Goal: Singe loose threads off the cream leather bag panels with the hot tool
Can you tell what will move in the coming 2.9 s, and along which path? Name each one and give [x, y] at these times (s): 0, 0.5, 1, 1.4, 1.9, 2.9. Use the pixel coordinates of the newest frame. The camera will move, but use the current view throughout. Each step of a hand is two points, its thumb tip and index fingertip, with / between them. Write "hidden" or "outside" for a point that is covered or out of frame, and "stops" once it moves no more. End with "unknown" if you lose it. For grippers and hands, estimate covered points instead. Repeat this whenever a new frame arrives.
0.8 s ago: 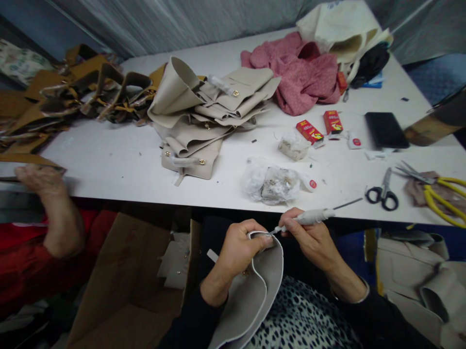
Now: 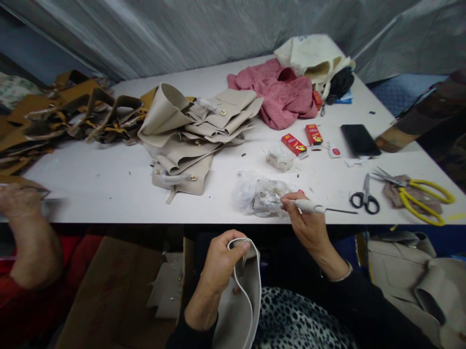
white-wrapped hot tool: [307, 206] [290, 204] [290, 225] [289, 227] [315, 296] [291, 291]
cream leather bag: [239, 296] [238, 305] [240, 313] [239, 314] [241, 320] outside
left hand: [251, 243]/[248, 245] [251, 250]/[248, 251] [255, 260]/[252, 260] [254, 258]/[252, 260] [255, 261]/[251, 261] [266, 282]/[268, 279]
right hand: [285, 201]/[282, 203] [272, 202]/[274, 204] [267, 232]/[266, 246] [265, 234]/[265, 247] [274, 287]/[273, 284] [260, 288]/[268, 266]

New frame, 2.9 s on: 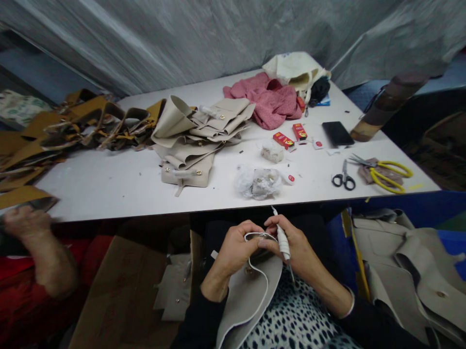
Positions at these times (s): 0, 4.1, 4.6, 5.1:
white-wrapped hot tool: [283, 242] [276, 269] [278, 272] [285, 271]
cream leather bag: [173, 120] outside outside [235, 343]
right hand: [259, 242]/[265, 229] [241, 279]/[238, 243] [261, 300]/[257, 267] [256, 295]/[259, 273]

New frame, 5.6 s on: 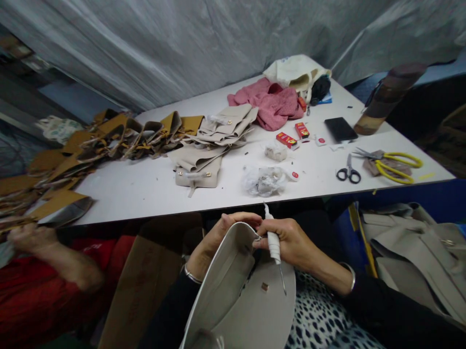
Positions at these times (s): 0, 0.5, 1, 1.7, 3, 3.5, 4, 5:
white-wrapped hot tool: [274, 243] [268, 228] [304, 190] [292, 176] [292, 194] [293, 197] [299, 177] [279, 190]
cream leather bag: [240, 291] [240, 275] [251, 250] [256, 246] [259, 251] [258, 249] [251, 244] [247, 248]
left hand: [232, 216]/[260, 220] [257, 235]/[260, 224] [256, 219]/[254, 225] [263, 218]/[263, 221] [271, 221]/[271, 222] [273, 223]/[271, 225] [251, 209]/[248, 212] [250, 211]/[248, 215]
right hand: [252, 245]/[259, 244] [250, 225]/[256, 232] [285, 182]/[278, 180] [275, 176]/[275, 179] [275, 197]/[275, 209] [275, 203]/[276, 215] [281, 175]/[280, 178] [262, 195]/[260, 202]

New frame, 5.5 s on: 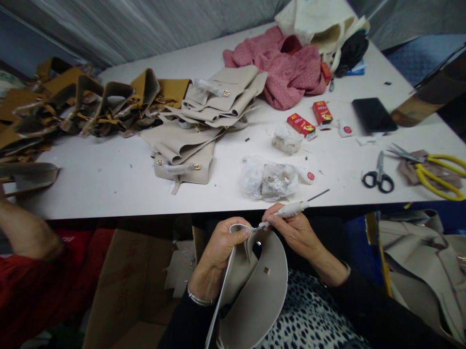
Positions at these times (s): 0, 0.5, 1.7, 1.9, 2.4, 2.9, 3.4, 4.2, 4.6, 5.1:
white-wrapped hot tool: [291, 209] [288, 206] [329, 248] [339, 254] [311, 265] [258, 277] [263, 275] [269, 281] [246, 303] [245, 256]
cream leather bag: [251, 289] [252, 286] [243, 314] [233, 331] [217, 292] [218, 296] [219, 283] [204, 308] outside [198, 330]
left hand: [253, 231]/[250, 232] [254, 228]/[249, 228] [246, 248]/[240, 246] [219, 251]/[212, 251] [164, 292]/[159, 298] [173, 293]/[169, 300] [172, 290]/[171, 300] [91, 340]/[111, 334] [187, 328]/[193, 274] [229, 254]/[232, 242]
right hand: [267, 216]/[265, 223] [266, 210]/[262, 220] [294, 234]/[282, 228] [302, 237]/[290, 230] [289, 253]/[281, 242] [246, 300]/[254, 274] [259, 273]/[259, 272] [251, 277]/[254, 273] [223, 294]/[225, 292] [223, 249]/[232, 244]

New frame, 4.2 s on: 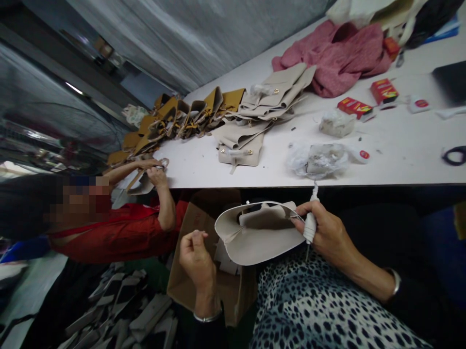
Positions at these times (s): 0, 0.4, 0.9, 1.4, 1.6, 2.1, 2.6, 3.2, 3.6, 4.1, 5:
white-wrapped hot tool: [311, 224] [292, 223] [291, 200] [366, 181] [377, 166] [367, 155] [353, 154] [358, 177] [351, 182] [384, 172] [362, 145]
cream leather bag: [258, 233] [255, 250] [256, 238] [234, 232] [276, 238] [290, 235] [291, 240] [296, 245] [297, 245] [292, 239] [281, 238]
left hand: [198, 230]/[204, 235] [252, 224]/[256, 196] [278, 198]/[280, 193] [254, 181]/[252, 185] [296, 197]/[293, 199] [306, 197]/[305, 199] [308, 201]/[306, 203] [316, 205]/[314, 206] [316, 206]/[316, 208] [308, 203]/[305, 205] [289, 195]/[283, 198]
right hand: [295, 220]/[298, 218] [274, 216]/[276, 214] [274, 193]/[280, 192] [339, 164]/[327, 158] [347, 155]/[343, 158] [340, 152]/[337, 156] [331, 153]/[331, 158] [331, 179]/[325, 190] [325, 184]/[324, 196] [350, 170]/[341, 177] [337, 146]/[335, 152]

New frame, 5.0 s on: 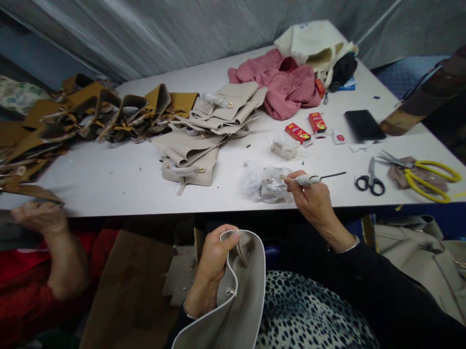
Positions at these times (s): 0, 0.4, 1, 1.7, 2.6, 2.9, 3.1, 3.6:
white-wrapped hot tool: [307, 180] [283, 178] [290, 207] [280, 210] [324, 276] [347, 270] [336, 266] [289, 264]
cream leather bag: [233, 296] [231, 302] [236, 303] [239, 305] [241, 311] [245, 313] [247, 316] [246, 330]
left hand: [242, 233]/[237, 234] [245, 237]/[239, 237] [252, 239]/[247, 238] [254, 240]/[250, 239] [261, 243]/[256, 242] [267, 246]/[261, 244] [270, 249]/[264, 245] [273, 260]/[267, 252]
right hand: [286, 180]/[285, 183] [271, 180]/[278, 183] [270, 210]/[266, 220] [260, 218]/[259, 230] [284, 262]/[279, 257] [314, 240]/[300, 229] [306, 242]/[299, 239] [268, 263]/[271, 248]

